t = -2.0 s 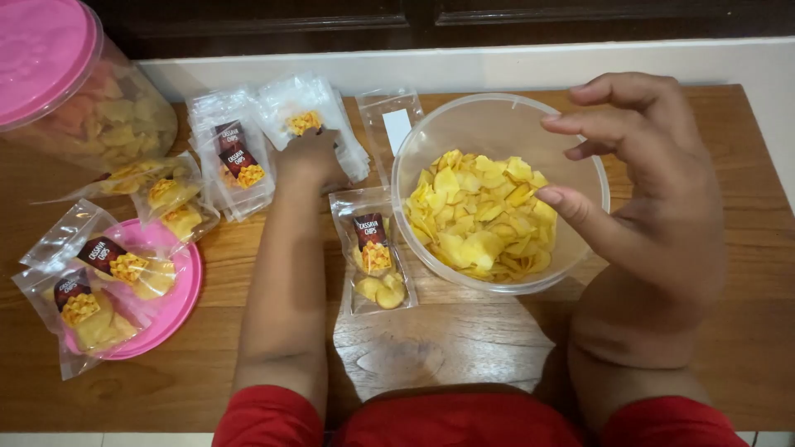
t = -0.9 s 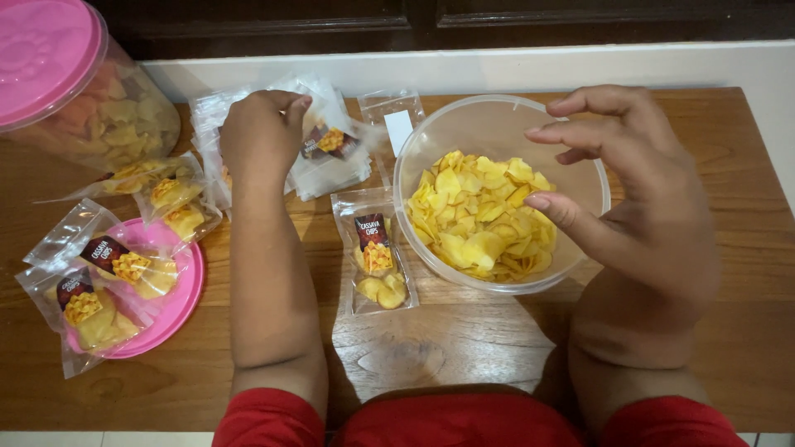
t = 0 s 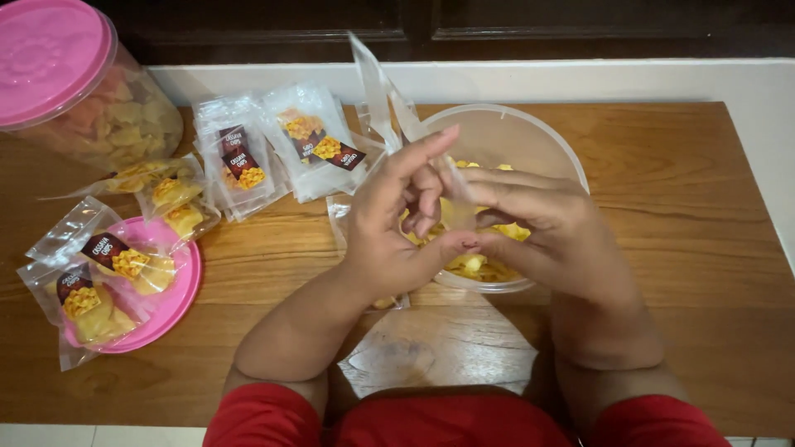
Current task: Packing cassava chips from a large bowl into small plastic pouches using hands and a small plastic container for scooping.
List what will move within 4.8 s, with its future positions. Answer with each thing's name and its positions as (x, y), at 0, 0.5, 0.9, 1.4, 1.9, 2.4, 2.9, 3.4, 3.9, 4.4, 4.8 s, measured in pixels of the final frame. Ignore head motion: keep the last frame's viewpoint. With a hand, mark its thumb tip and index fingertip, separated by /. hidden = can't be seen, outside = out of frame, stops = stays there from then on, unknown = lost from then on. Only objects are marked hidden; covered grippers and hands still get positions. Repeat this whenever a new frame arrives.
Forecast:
clear cassava chips pouch: (407, 130) (418, 122) (422, 121) (380, 134) (453, 85) (491, 123) (428, 119) (443, 173) (458, 185) (470, 188) (484, 178)
left hand: (478, 233)/(446, 137) (480, 221)/(457, 139) (477, 225)/(461, 139) (473, 203)/(479, 149) (461, 195)/(451, 205) (438, 202)/(436, 204) (465, 199)/(452, 212) (499, 226)/(487, 160) (443, 184)/(455, 114) (377, 161)/(418, 91) (395, 154)/(421, 112)
right hand: (463, 242)/(453, 181) (471, 231)/(450, 184) (465, 252)/(450, 189) (477, 199)/(466, 201) (475, 184)/(486, 200) (524, 186)/(539, 208) (509, 171)/(461, 138) (468, 236)/(478, 166) (492, 224)/(505, 157) (508, 232)/(520, 144) (518, 221)/(528, 149)

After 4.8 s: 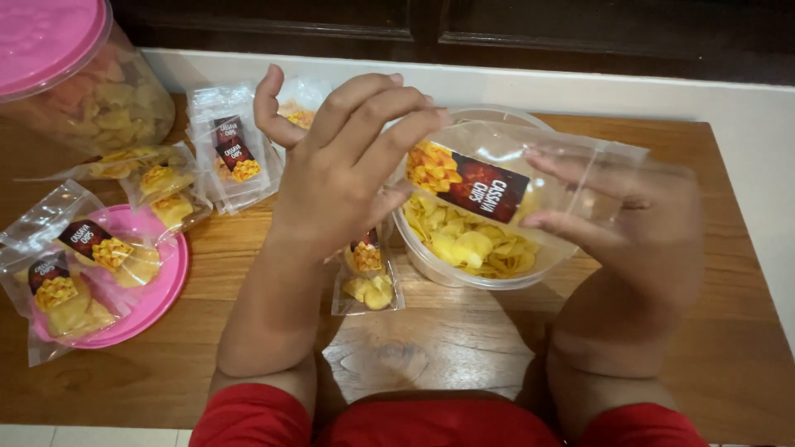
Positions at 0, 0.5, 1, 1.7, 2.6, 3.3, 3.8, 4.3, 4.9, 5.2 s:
clear cassava chips pouch: (494, 186) (430, 176) (406, 171) (398, 163) (405, 168) (406, 155) (412, 158) (412, 170) (286, 134) (346, 135)
handful of yellow cassava chips: hidden hidden hidden hidden (513, 200) (516, 146) (501, 150) (469, 163) (328, 168) (343, 156)
left hand: (404, 157)/(438, 116) (534, 221)/(521, 185) (460, 239)/(409, 156) (462, 227)/(445, 115) (462, 238)/(458, 115) (497, 196)/(460, 102) (495, 195)/(463, 104) (502, 206)/(476, 111) (243, 153)/(228, 26) (392, 205)/(308, 65)
right hand: (524, 231)/(540, 159) (468, 221)/(495, 178) (524, 209)/(532, 205) (503, 270)/(452, 200) (507, 216)/(496, 204) (505, 169)/(529, 135) (502, 170)/(504, 136) (493, 172)/(512, 155) (503, 216)/(488, 157) (485, 258)/(454, 216)

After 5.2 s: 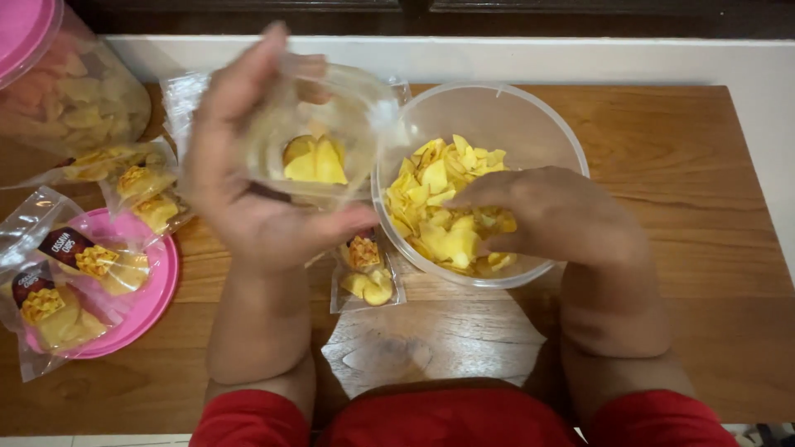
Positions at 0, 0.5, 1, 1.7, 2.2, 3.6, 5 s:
clear cassava chips pouch: (317, 137) (423, 161) (415, 148) (407, 152) (377, 127) (383, 191) (400, 157)
handful of yellow cassava chips: hidden hidden (499, 214) (480, 154) (375, 156) hidden hidden
handful of yellow cassava chips: hidden hidden hidden hidden hidden (508, 210) (516, 149)
left hand: (377, 213)/(263, 55) (502, 224)/(459, 108) (507, 194)/(461, 98) (508, 202)/(462, 96) (422, 180)/(360, 46) (442, 273)/(374, 110) (493, 208)/(454, 91)
right hand: (487, 250)/(452, 206) (497, 278)/(501, 249) (485, 234)/(484, 215) (485, 168)/(494, 133) (535, 133)/(544, 134) (515, 230)/(513, 217) (522, 156)/(545, 129)

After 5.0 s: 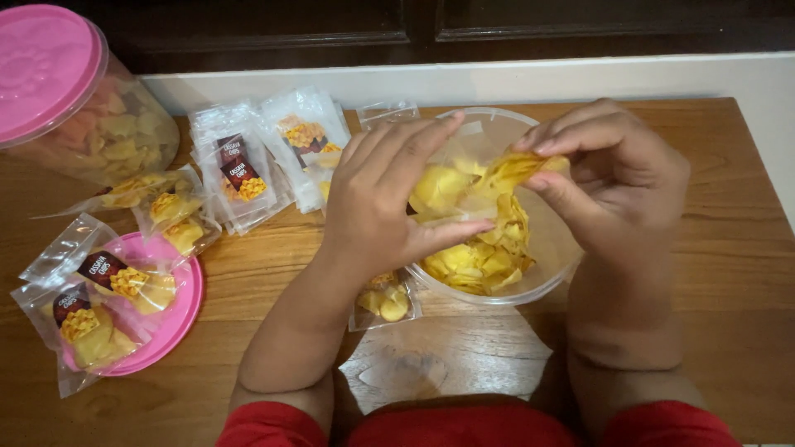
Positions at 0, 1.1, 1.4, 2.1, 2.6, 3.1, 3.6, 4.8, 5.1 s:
clear cassava chips pouch: (410, 180) (415, 182) (406, 178) (335, 246) (450, 159) (468, 165) (468, 166) (479, 218) (478, 222)
handful of yellow cassava chips: (519, 170) (482, 175) (458, 176) hidden hidden hidden hidden hidden hidden
left hand: (500, 226)/(458, 120) (509, 234)/(471, 127) (502, 238)/(462, 119) (355, 344)/(282, 177) (482, 221)/(415, 115) (493, 218)/(466, 104) (478, 179)/(432, 87) (479, 196)/(483, 180) (483, 199)/(484, 194)
right hand: (524, 176)/(545, 151) (487, 185)/(504, 181) (521, 200)/(510, 185) (427, 304)/(411, 208) (494, 218)/(446, 209) (510, 157)/(540, 71) (520, 150)/(527, 103) (488, 192)/(498, 192) (481, 202)/(501, 205)

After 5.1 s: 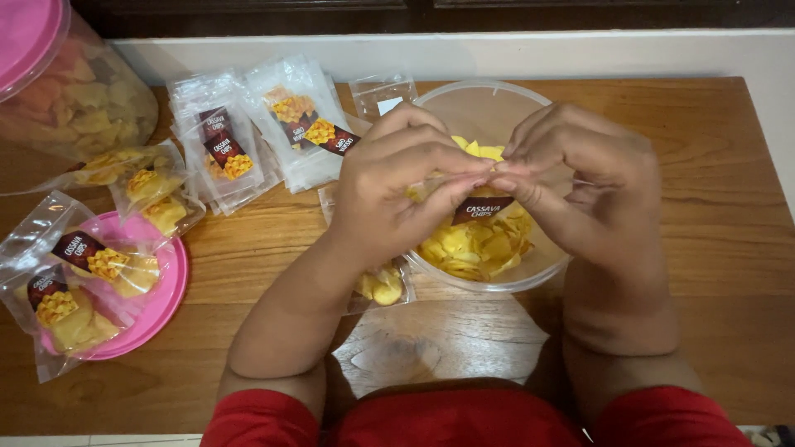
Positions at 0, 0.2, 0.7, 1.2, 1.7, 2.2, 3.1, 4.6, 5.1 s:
clear cassava chips pouch: (479, 201) (487, 186) (536, 168) (497, 94) (494, 91) (505, 86) (114, 19) (189, 192) (189, 192)
clear cassava chips pouch: (332, 135) (332, 135) (332, 135) (332, 135) (332, 135) (332, 135) (332, 135) (307, 139) (493, 121)
left hand: (486, 176)/(488, 170) (444, 162)/(481, 139) (499, 220)/(472, 156) (468, 155)/(445, 95) (450, 149)/(438, 89) (462, 153)/(443, 92) (142, 36)/(127, 25) (293, 158)/(317, 140) (463, 158)/(523, 147)
right hand: (483, 179)/(505, 183) (515, 153)/(523, 139) (636, 105)/(576, 114) (511, 154)/(519, 166) (519, 143)/(503, 144) (523, 143)/(507, 142) (522, 157)/(548, 69) (549, 199)/(547, 123) (536, 150)/(572, 51)

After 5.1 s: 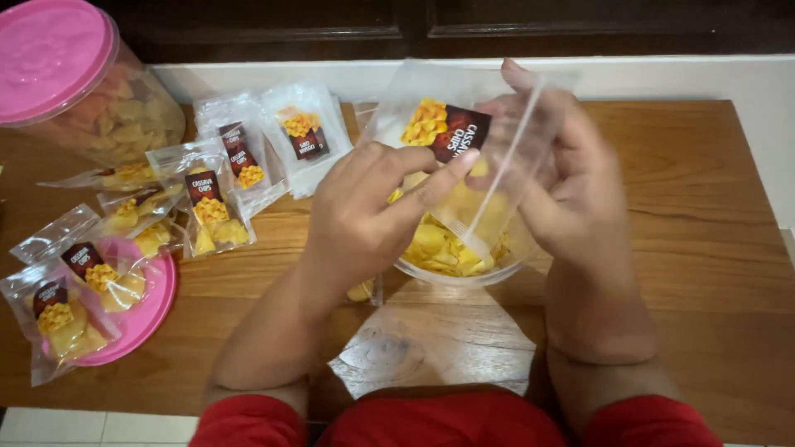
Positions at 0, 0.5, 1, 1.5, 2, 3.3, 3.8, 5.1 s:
clear cassava chips pouch: (457, 137) (395, 145) (388, 135) (372, 143) (387, 158) (434, 177) (421, 162) (354, 162)
left hand: (420, 166)/(464, 156) (449, 248)/(429, 179) (428, 219)/(422, 203) (422, 207)/(412, 207) (430, 209)/(414, 213) (455, 227)/(422, 209) (435, 203)/(391, 181) (416, 214)/(389, 219)
right hand: (487, 161)/(510, 77) (436, 213)/(452, 92) (426, 249)/(410, 150) (434, 233)/(398, 177) (435, 248)/(405, 166) (445, 196)/(424, 159) (439, 217)/(411, 185) (425, 232)/(409, 179)

